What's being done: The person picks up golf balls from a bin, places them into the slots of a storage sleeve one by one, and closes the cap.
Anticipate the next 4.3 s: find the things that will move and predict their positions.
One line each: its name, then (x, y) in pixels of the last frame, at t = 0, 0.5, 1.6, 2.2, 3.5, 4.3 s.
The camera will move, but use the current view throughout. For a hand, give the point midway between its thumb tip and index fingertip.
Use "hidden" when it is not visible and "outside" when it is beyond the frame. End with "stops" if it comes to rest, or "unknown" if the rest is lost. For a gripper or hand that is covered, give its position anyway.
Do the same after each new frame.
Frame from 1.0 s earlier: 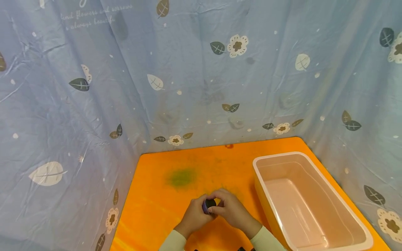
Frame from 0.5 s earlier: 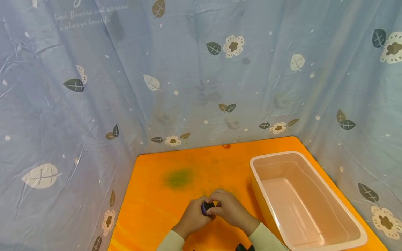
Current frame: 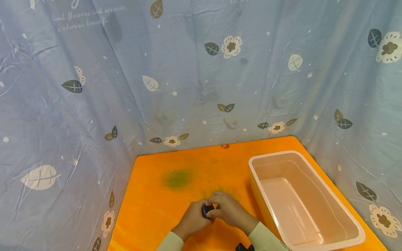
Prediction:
dark round cap: (209, 210) (208, 211) (205, 211) (209, 197) (214, 199) (214, 198)
golf ball storage sleeve: (205, 213) (204, 214) (203, 214) (208, 204) (215, 210) (215, 210)
left hand: (214, 217) (213, 218) (212, 219) (219, 200) (215, 197) (212, 197)
right hand: (208, 214) (207, 216) (204, 213) (210, 196) (225, 199) (217, 195)

